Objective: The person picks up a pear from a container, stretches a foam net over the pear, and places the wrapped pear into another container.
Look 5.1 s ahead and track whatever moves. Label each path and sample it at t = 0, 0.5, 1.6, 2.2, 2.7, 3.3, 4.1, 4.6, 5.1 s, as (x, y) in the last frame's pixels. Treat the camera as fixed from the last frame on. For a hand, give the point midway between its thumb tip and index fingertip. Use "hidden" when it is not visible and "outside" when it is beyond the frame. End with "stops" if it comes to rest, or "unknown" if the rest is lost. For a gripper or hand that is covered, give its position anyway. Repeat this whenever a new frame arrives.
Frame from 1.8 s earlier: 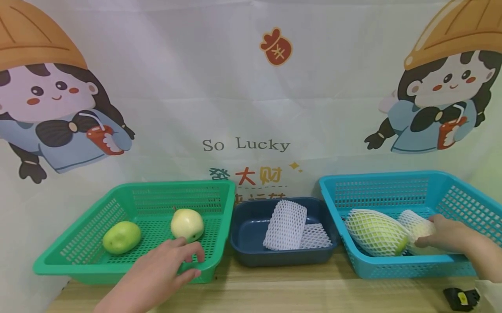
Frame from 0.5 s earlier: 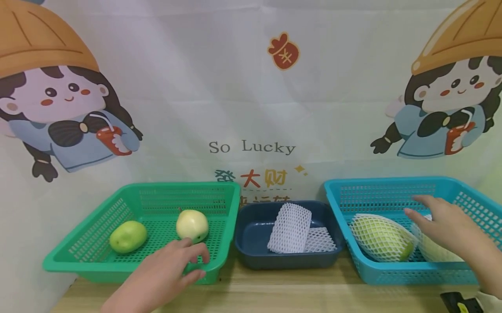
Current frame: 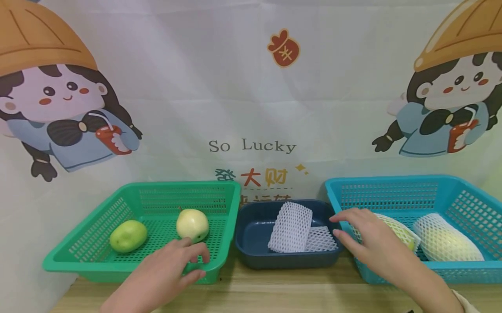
left hand: (204, 264) (204, 264) (206, 260) (196, 225) (194, 213) (198, 215) (194, 220) (196, 225) (193, 222)
right hand: (320, 221) (301, 247) (296, 252) stops

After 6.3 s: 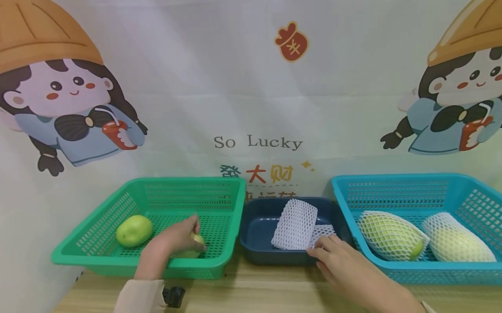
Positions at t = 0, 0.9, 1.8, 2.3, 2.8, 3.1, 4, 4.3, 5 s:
yellow pear: (191, 246) (186, 244) (190, 230) (209, 213) (256, 234) (278, 261) (290, 287) stops
left hand: (199, 235) (195, 238) (201, 216) (218, 200) (260, 217) (280, 242) (286, 271) (283, 273) (285, 275)
right hand: (302, 250) (302, 250) (302, 250) (302, 250) (303, 250) (303, 249) (303, 251) (303, 250) (294, 231)

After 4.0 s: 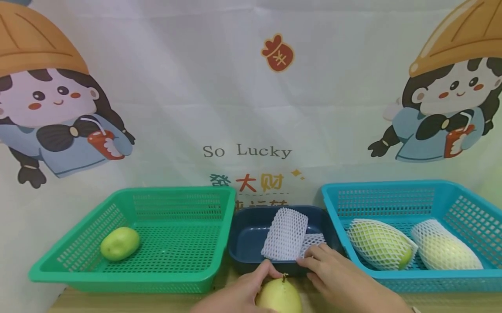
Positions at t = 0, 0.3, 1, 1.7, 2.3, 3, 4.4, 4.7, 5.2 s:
yellow pear: (278, 301) (276, 302) (280, 302) (281, 302) (287, 306) (287, 310) outside stops
white foam net sleeve: (285, 235) (285, 235) (285, 235) (284, 234) (285, 213) (291, 225) (287, 261) (288, 268) (288, 285)
left hand: (275, 284) (272, 286) (274, 288) (275, 287) (281, 286) (271, 273) (264, 266) (262, 271) (259, 283)
right hand: (293, 262) (293, 261) (284, 241) (279, 243) (296, 224) (299, 235) (297, 268) (297, 275) (300, 285)

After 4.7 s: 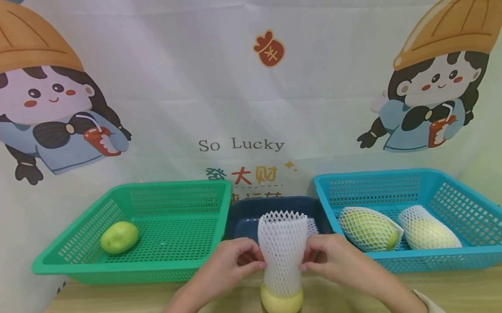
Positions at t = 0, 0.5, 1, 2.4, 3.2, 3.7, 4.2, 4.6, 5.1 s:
yellow pear: (282, 296) (282, 296) (282, 296) (283, 295) (282, 293) (282, 293) (282, 291) (292, 278) (297, 282)
white foam net sleeve: (282, 252) (283, 268) (281, 275) (283, 281) (283, 281) (282, 282) (282, 281) (283, 271) (287, 282)
left hand: (259, 256) (256, 268) (255, 276) (253, 274) (275, 273) (272, 277) (272, 281) (277, 278) (249, 268)
right hand: (291, 259) (294, 268) (294, 274) (285, 277) (279, 276) (280, 281) unknown

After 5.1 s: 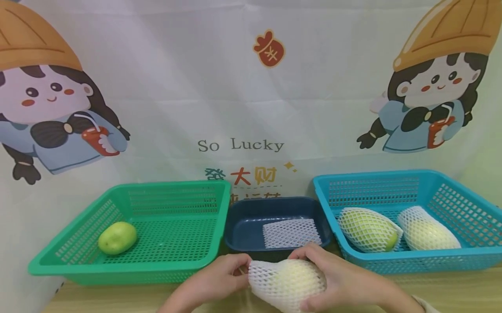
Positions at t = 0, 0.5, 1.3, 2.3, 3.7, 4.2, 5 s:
yellow pear: (296, 283) (292, 293) (288, 294) (285, 293) (293, 289) (300, 280) (308, 263)
white foam net sleeve: (286, 283) (283, 294) (283, 295) (286, 293) (289, 290) (295, 280) (302, 263)
left hand: (248, 269) (247, 292) (241, 292) (246, 289) (255, 279) (248, 258) (197, 256)
right hand: (287, 271) (282, 278) (282, 282) (290, 282) (280, 278) (287, 268) (293, 251)

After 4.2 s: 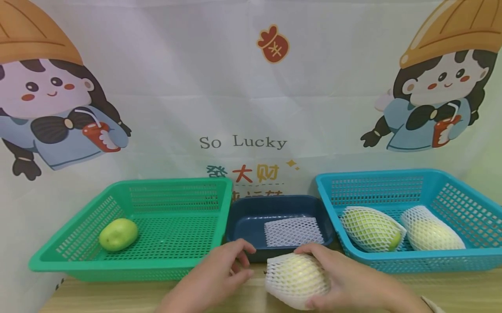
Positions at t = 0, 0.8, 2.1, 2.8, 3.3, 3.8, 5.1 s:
yellow pear: (302, 279) (310, 261) (387, 197) (410, 201) (411, 204) stops
white foam net sleeve: (297, 279) (305, 261) (381, 195) (404, 197) (407, 202) (408, 201) (411, 203)
left hand: (250, 256) (198, 254) (195, 259) stops
right hand: (289, 267) (296, 250) (369, 185) (395, 187) (401, 193) (389, 199) (344, 205)

